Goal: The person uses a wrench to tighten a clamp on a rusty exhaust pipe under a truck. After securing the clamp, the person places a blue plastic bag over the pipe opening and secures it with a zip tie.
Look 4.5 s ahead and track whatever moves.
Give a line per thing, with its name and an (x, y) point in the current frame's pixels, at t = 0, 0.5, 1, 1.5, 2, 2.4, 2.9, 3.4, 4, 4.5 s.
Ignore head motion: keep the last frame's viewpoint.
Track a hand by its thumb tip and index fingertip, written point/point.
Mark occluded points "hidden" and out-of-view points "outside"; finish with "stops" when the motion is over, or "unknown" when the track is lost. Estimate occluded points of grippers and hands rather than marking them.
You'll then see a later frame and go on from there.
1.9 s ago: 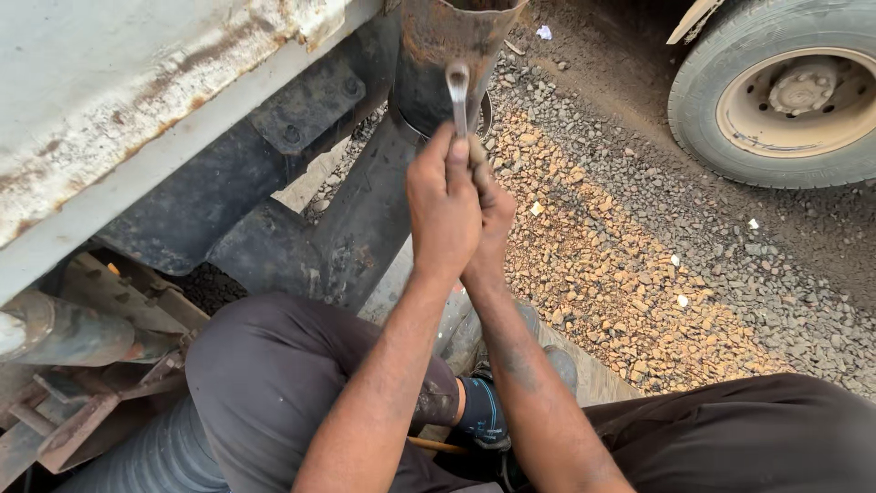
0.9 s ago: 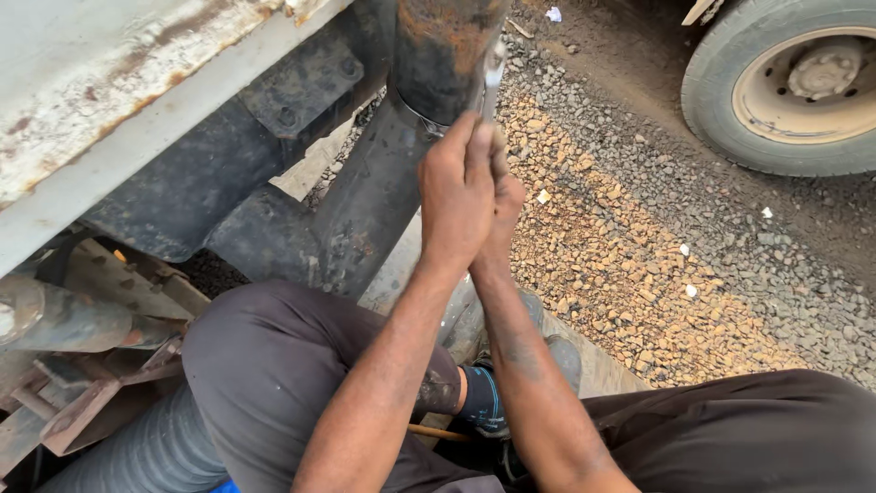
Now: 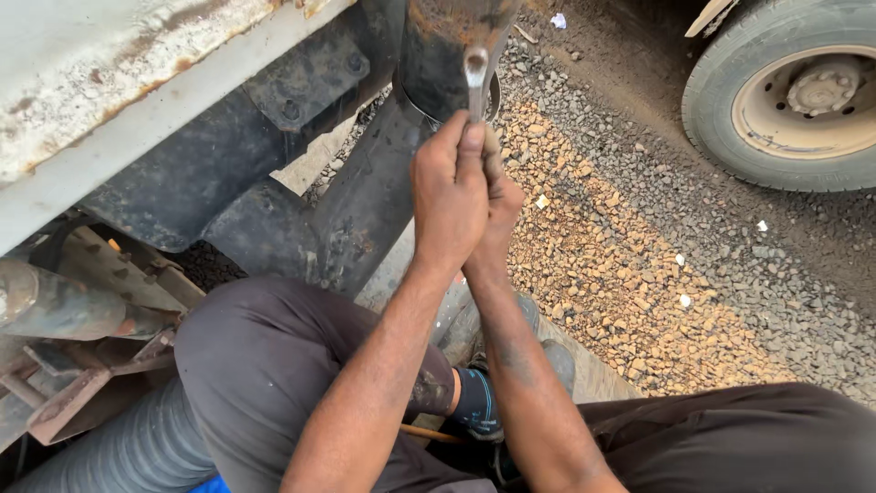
silver ring wrench: (476, 129) (463, 107) (450, 104) (450, 113) (401, 126) (404, 147) (409, 127) (417, 129) (403, 91) (418, 100)
left hand: (479, 118)/(486, 151) (461, 113)/(476, 150) (443, 104)/(470, 146) (432, 85)/(455, 104) (377, 86)/(410, 120) (375, 88)/(405, 129) (374, 70)/(418, 115) (378, 80)/(425, 124) (373, 49)/(428, 93) (380, 46)/(431, 96)
right hand: (464, 163)/(459, 151) (454, 163)/(457, 141) (457, 146)/(452, 145) (457, 122)/(441, 107) (406, 140)/(404, 121) (398, 148)/(401, 117) (413, 135)/(405, 112) (422, 138)/(414, 119) (399, 100)/(385, 85) (438, 126)/(431, 98)

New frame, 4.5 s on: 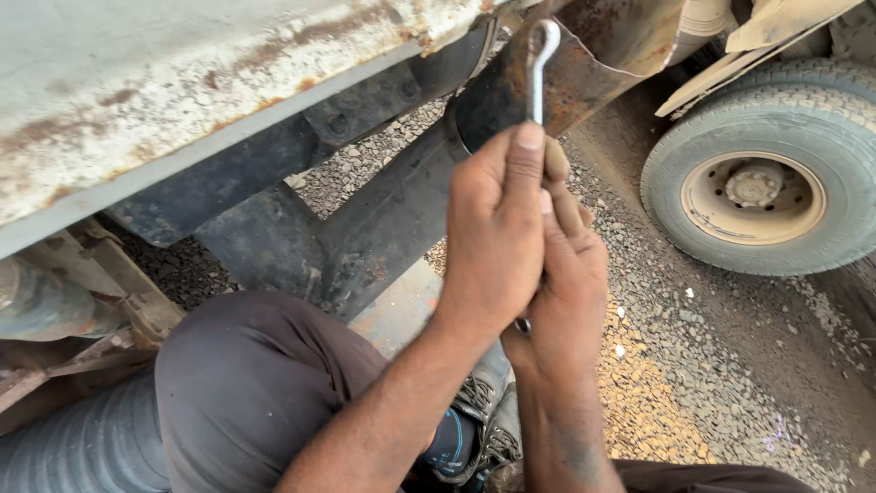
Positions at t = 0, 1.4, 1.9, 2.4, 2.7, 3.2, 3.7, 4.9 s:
silver ring wrench: (534, 171) (563, 194) (579, 189) (572, 195) (576, 183) (559, 182) (570, 202) (568, 191)
left hand: (529, 119)/(557, 174) (585, 154)/(590, 197) (591, 150)/(603, 190) (565, 143)/(589, 178) (567, 134)/(601, 166) (550, 135)/(593, 173) (565, 155)/(608, 195) (572, 167)/(605, 205)
right hand: (544, 198)/(529, 164) (565, 227)/(551, 189) (590, 197)/(552, 164) (585, 206)/(554, 216) (593, 210)/(567, 229) (574, 207)/(541, 211) (583, 221)/(547, 224) (579, 219)/(542, 219)

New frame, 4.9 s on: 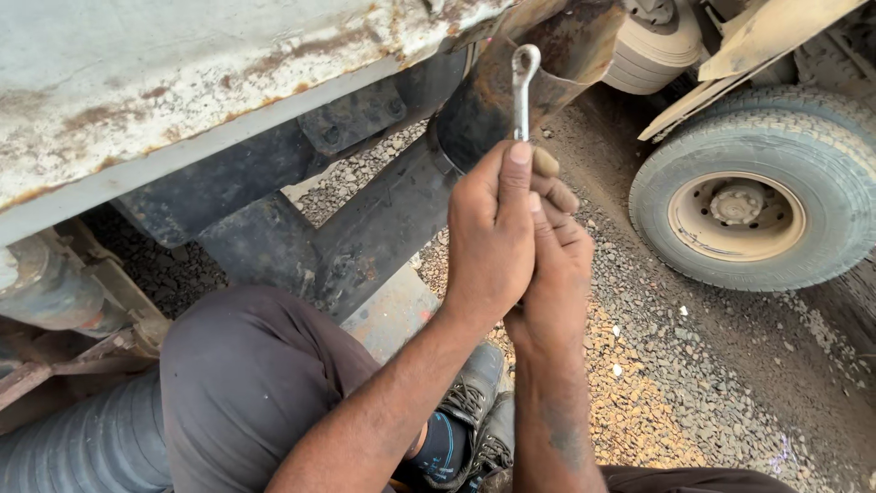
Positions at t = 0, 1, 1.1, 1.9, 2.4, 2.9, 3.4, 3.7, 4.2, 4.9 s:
silver ring wrench: (521, 175) (510, 162) (508, 172) (509, 174) (478, 149) (499, 168) (498, 160) (514, 169) (527, 170) (582, 187)
left hand: (517, 151)/(551, 185) (518, 154)/(532, 196) (514, 156)/(527, 194) (505, 161)/(518, 204) (476, 141)/(493, 183) (498, 154)/(512, 197) (502, 148)/(517, 192) (519, 159)/(529, 201) (532, 166)/(545, 192) (469, 132)/(491, 123)
right hand: (534, 201)/(504, 203) (501, 205)/(480, 207) (508, 201)/(484, 206) (489, 210)/(478, 208) (483, 196)/(465, 193) (494, 207)/(483, 199) (496, 200)/(481, 197) (499, 206)/(484, 214) (510, 211)/(501, 217) (574, 208)/(534, 231)

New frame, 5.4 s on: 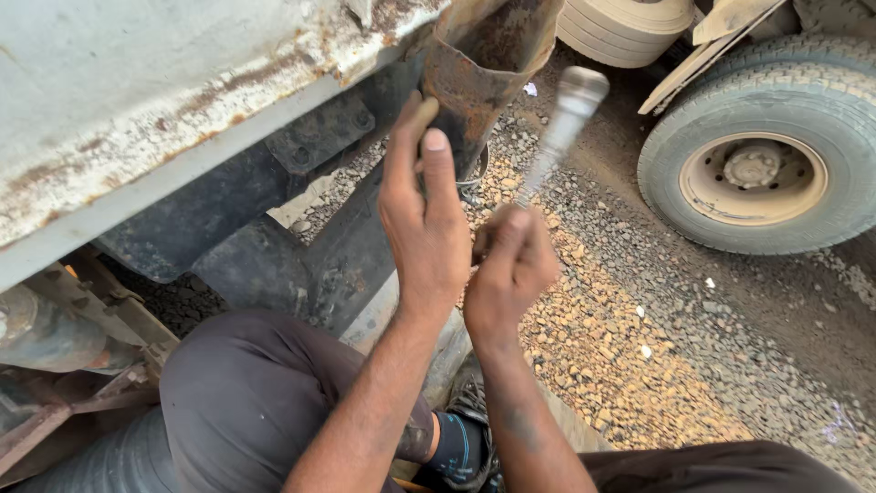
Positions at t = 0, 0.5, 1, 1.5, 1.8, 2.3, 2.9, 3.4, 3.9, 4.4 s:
silver ring wrench: (537, 181) (495, 173) (515, 169) (546, 171) (531, 166) (484, 183) (474, 174) (466, 176) hidden hidden
left hand: (433, 141)/(434, 104) (442, 142)/(432, 106) (445, 142)/(435, 107) (453, 136)/(444, 96) (457, 138)/(448, 97) (459, 140)/(444, 107) (476, 165)/(488, 180) (461, 189)/(471, 178) (357, 414)/(311, 374) outside
right hand: (518, 207)/(487, 227) (501, 201)/(478, 223) (509, 201)/(480, 215) (537, 191)/(509, 190) (537, 188)/(507, 193) (487, 210)/(468, 219) (467, 207)/(480, 182) (468, 212)/(464, 213) (288, 369)/(287, 376) (305, 374)/(300, 387)

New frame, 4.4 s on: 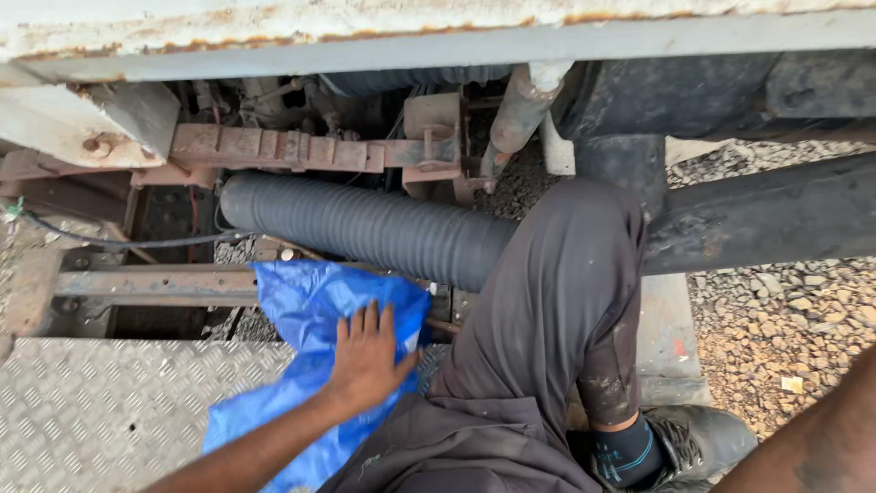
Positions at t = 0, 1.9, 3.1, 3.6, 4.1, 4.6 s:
blue plastic bag: (322, 363) (322, 363) (325, 385) (370, 313) hidden outside
left hand: (419, 353)/(390, 298) (811, 309)/(809, 277) (326, 300)/(236, 283) (374, 307)/(353, 259) unknown
right hand: (653, 266)/(636, 272) (791, 215)/(769, 223) (600, 273)/(596, 275) outside outside unknown

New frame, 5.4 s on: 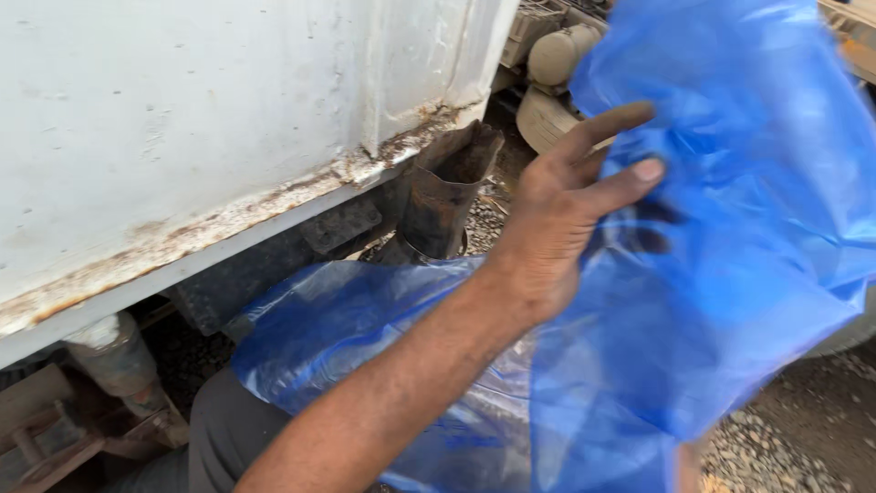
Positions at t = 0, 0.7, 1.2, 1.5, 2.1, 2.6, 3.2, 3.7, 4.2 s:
silver ring wrench: hidden hidden (603, 177) (548, 193) (518, 208) (505, 234) hidden hidden hidden
blue plastic bag: (630, 281) (649, 257) (505, 169) (485, 143) (457, 163) (443, 210) (455, 260) (464, 255) (442, 267)
left hand: (661, 176)/(651, 119) (627, 13)/(642, 11) (427, 91)/(437, 52) (412, 150)/(418, 106) (391, 183)/(386, 147) (399, 255)/(397, 236) (402, 308)/(399, 284) (462, 334)/(416, 304) (450, 322)/(453, 314)
right hand: (792, 230)/(764, 216) (844, 149)/(790, 138) (599, 93)/(590, 114) (537, 115)/(532, 118) (493, 149)/(487, 149) (480, 193)/(480, 205) (472, 250)/(469, 249) (469, 302)/(457, 293) (412, 382)/(419, 360)

